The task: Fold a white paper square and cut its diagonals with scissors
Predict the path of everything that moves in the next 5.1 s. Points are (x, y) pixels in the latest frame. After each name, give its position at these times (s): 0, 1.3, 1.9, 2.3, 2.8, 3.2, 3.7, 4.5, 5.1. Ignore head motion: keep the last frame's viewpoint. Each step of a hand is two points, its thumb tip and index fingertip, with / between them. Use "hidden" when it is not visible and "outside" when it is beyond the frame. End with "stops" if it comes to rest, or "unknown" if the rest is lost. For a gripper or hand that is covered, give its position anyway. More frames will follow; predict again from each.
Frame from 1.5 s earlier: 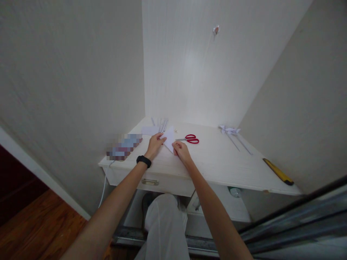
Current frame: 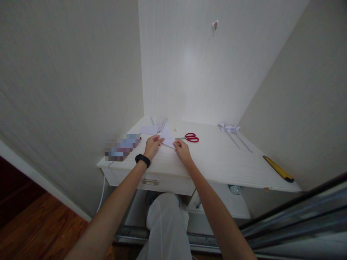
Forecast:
white paper square: (168, 138) (167, 138) (168, 139) (168, 141) (168, 145) stops
left hand: (165, 138)/(162, 139) (164, 135)/(164, 136) (164, 137)/(164, 135) (167, 142)/(166, 137) (170, 144)/(170, 139) (171, 146)/(170, 139) stops
right hand: (174, 143)/(174, 145) (171, 144)/(171, 137) (175, 140)/(171, 143) stops

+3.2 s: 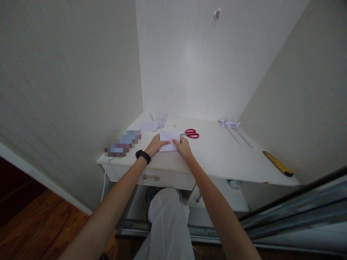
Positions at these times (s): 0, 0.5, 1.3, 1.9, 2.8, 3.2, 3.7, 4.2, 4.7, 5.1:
left hand: (171, 142)/(170, 136) (170, 142)/(170, 136) (170, 141)/(169, 137) (170, 141)/(170, 138) (171, 141)/(172, 135) (173, 139)/(174, 136) (167, 131)/(174, 137) (173, 139)/(175, 138) (173, 144)/(172, 138) (171, 141)/(169, 135)
right hand: (173, 140)/(172, 138) (172, 140)/(171, 137) (172, 140)/(171, 138) (173, 140)/(172, 139) (176, 138)/(175, 137) (176, 138)/(175, 137) (176, 138)/(175, 137) (175, 139)/(175, 139) (174, 140)/(174, 140) (178, 134)/(175, 138)

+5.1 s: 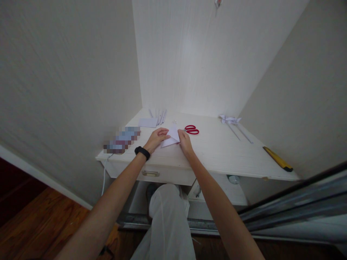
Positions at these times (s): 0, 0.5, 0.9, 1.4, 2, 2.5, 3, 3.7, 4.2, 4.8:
white paper square: (172, 137) (167, 132) (167, 131) (168, 131) (168, 132) (169, 135) (168, 134) (168, 135) (167, 137) (165, 140)
left hand: (171, 137)/(169, 131) (167, 132)/(163, 128) (166, 132)/(163, 128) (167, 132)/(164, 130) (167, 131)/(163, 131) (170, 135)/(168, 136) (170, 134)/(169, 134) (170, 134)/(167, 135) (167, 132)/(164, 132) (165, 130)/(162, 132)
right hand: (178, 130)/(175, 134) (174, 133)/(175, 135) (173, 134)/(174, 135) (174, 134)/(175, 135) (174, 134)/(175, 136) (175, 132)/(176, 135) (173, 133)/(175, 137) (173, 134)/(174, 137) (171, 135)/(173, 138) (169, 137)/(172, 140)

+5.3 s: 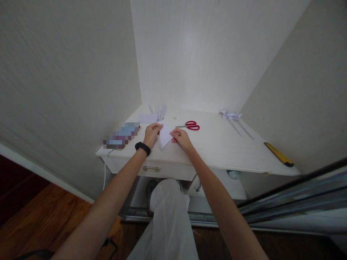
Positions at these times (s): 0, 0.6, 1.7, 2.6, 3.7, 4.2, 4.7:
white paper square: (165, 136) (164, 137) (164, 136) (165, 134) (172, 128) (175, 127) (175, 126)
left hand: (164, 126)/(162, 128) (162, 125)/(161, 128) (161, 124)/(161, 126) (161, 124)/(162, 125) (170, 130)/(168, 131) (171, 131)/(168, 132) (171, 132)/(169, 134)
right hand: (170, 133)/(172, 136) (169, 133)/(171, 137) (169, 134)/(171, 137) (171, 131)/(172, 135) (178, 127)/(179, 130) (180, 126)/(181, 129) (181, 126)/(182, 128)

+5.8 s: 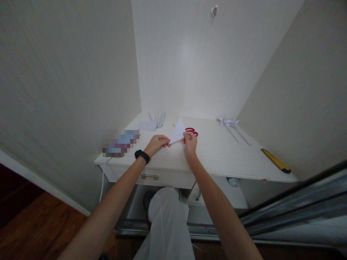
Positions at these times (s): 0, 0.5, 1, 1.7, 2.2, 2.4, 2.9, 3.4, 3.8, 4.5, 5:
white paper square: (178, 132) (179, 131) (176, 130) (175, 132) (180, 132) (181, 132) (180, 132) (175, 133) (173, 132) (169, 136) (168, 135)
left hand: (171, 141)/(170, 142) (170, 141)/(169, 140) (165, 137)/(164, 137) (167, 138)/(169, 134) (170, 139)/(172, 136) (171, 140)/(173, 136) (172, 140)/(173, 138) (170, 137)/(170, 139) (169, 136)/(169, 137) (169, 137)/(169, 134) (169, 137)/(168, 134)
right hand: (184, 132)/(184, 135) (184, 132)/(184, 135) (180, 132)/(181, 135) (176, 133)/(176, 136) (176, 132)/(175, 140) (177, 133)/(175, 141) (177, 132)/(175, 143) (172, 138)/(173, 146) (172, 139)/(172, 146) (173, 136)/(174, 139) (172, 137)/(173, 135)

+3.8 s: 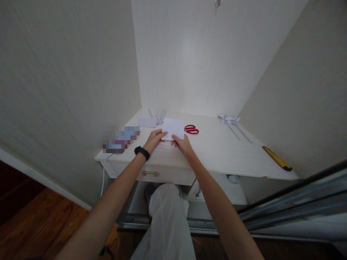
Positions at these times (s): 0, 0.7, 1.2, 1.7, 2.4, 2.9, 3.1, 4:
white paper square: (173, 129) (169, 133) (168, 132) (168, 132) (169, 135) (172, 137) (171, 136) (174, 138)
right hand: (172, 136)/(172, 143) (173, 133)/(174, 136) (173, 134)/(173, 132) (174, 133)/(175, 133) (176, 131)/(177, 134) (176, 134)/(176, 132) (177, 134)/(176, 132) (178, 130)/(176, 135)

